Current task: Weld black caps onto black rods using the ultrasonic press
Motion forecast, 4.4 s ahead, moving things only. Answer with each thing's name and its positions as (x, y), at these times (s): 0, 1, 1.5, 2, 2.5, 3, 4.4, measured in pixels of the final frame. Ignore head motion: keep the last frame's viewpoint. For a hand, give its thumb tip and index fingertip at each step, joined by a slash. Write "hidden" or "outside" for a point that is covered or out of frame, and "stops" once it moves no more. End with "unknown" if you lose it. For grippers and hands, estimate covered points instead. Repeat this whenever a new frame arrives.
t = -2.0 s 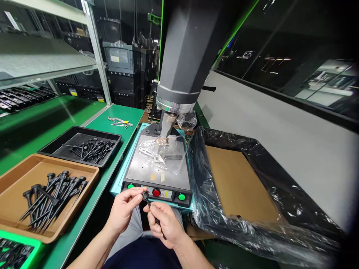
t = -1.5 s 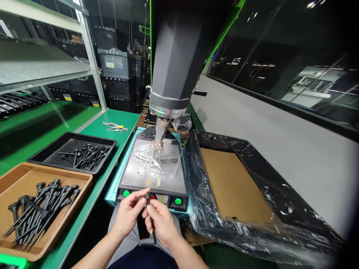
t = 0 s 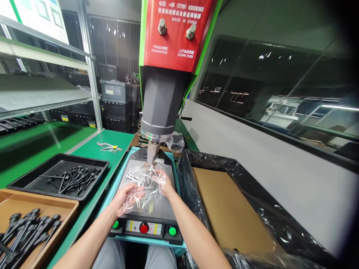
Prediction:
clear plastic film: (146, 184) (144, 182) (145, 184) (147, 181) (150, 175) (150, 175) (147, 181)
left hand: (136, 184)/(136, 186) (138, 185)/(137, 186) (136, 185)/(135, 187) (135, 184)/(136, 188) (111, 221)/(104, 210) (114, 220)/(109, 211) (139, 194)/(138, 191)
right hand: (151, 177)/(152, 174) (152, 166)/(152, 162) (158, 183)/(157, 182) (166, 190)/(165, 191) (177, 234)/(181, 233) (175, 231)/(182, 231) (165, 185)/(164, 183)

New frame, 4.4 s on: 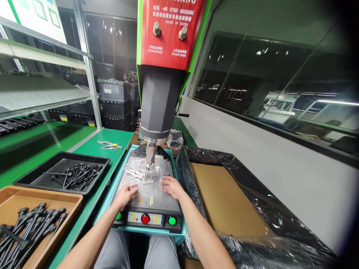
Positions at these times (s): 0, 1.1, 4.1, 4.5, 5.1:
clear plastic film: (147, 176) (142, 172) (152, 170) stops
left hand: (140, 188)/(139, 185) (138, 177)/(136, 178) unknown
right hand: (164, 179)/(163, 178) (149, 159)/(151, 159) unknown

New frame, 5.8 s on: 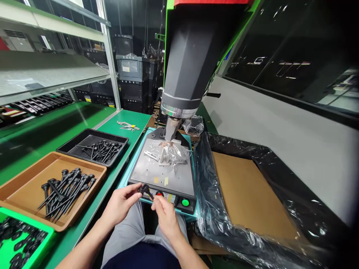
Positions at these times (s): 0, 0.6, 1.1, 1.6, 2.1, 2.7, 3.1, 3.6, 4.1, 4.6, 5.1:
clear plastic film: (170, 153) (170, 153) (170, 153) (170, 153) (171, 153) (165, 161) (164, 161) (164, 162) (167, 157) stops
black rod: (153, 199) (152, 201) (162, 215) (194, 191) (182, 178) (185, 176) (177, 184) (181, 187) (189, 196) (176, 208) (172, 198)
small black cap: (140, 191) (142, 192) (158, 192) (191, 173) (185, 163) (189, 162) (180, 170) (184, 176) (185, 184) (167, 192) (166, 192)
left hand: (141, 194)/(143, 184) (141, 195)/(145, 186) (157, 193)/(161, 187) (147, 171)/(142, 164) (166, 171)/(163, 170) (152, 168)/(149, 169) (153, 166)/(152, 168) (149, 167)/(149, 168) (151, 180)/(149, 179) (167, 194)/(168, 198) (166, 193)/(168, 196)
right hand: (155, 198)/(150, 203) (155, 200)/(151, 206) (159, 195)/(154, 195) (185, 171)/(188, 169) (183, 156)/(184, 160) (183, 157)/(186, 159) (181, 165)/(177, 163) (186, 168)/(181, 172) (187, 179)/(185, 178) (171, 188)/(171, 191) (167, 195)/(169, 192)

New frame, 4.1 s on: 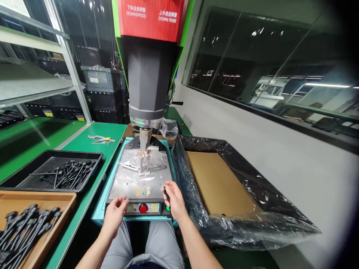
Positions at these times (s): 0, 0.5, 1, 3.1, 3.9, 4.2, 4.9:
black rod: (169, 202) (157, 219) (152, 209) (135, 195) (143, 161) stops
small black cap: (165, 191) (147, 204) (147, 204) (139, 179) (146, 152) stops
left hand: (131, 195)/(129, 194) (146, 206)/(147, 210) (145, 206)/(148, 208) unknown
right hand: (165, 185)/(164, 184) (149, 199)/(151, 202) (146, 207)/(149, 203) (138, 180)/(140, 176) (143, 152)/(143, 150) (145, 153)/(143, 153) (154, 175)/(154, 173)

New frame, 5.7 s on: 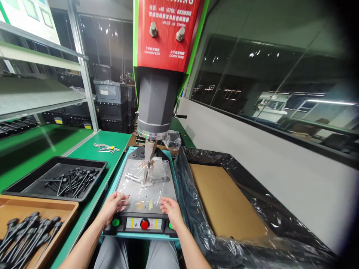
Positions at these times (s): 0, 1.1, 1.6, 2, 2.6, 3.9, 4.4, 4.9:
black rod: (146, 173) (146, 173) (146, 173) (146, 173) (146, 173) (148, 174) (147, 174) (155, 191)
small black cap: (149, 164) (149, 164) (149, 164) hidden hidden hidden (150, 164) (157, 179)
left hand: (126, 193)/(122, 199) (113, 222)/(105, 215) (116, 222)/(110, 216) (115, 225)/(108, 216) unknown
right hand: (163, 201)/(162, 199) (177, 225)/(184, 217) (176, 228)/(180, 218) unknown

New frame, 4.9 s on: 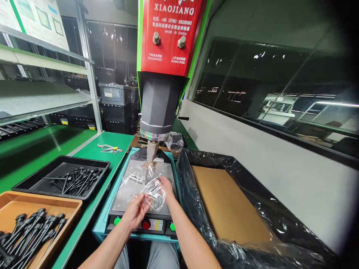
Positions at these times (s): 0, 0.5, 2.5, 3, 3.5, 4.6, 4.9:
clear plastic film: (149, 187) (151, 178) stops
black rod: (156, 191) (173, 219) hidden hidden hidden hidden hidden
black rod: hidden hidden (232, 235) hidden hidden (150, 227) (151, 221)
small black cap: (159, 179) (180, 199) hidden hidden hidden hidden hidden
small black cap: hidden hidden hidden hidden (77, 243) (140, 216) (145, 209)
left hand: (144, 195)/(142, 195) (147, 217)/(149, 222) unknown
right hand: (156, 179)/(158, 181) (180, 199)/(179, 199) (218, 213)/(219, 215) unknown

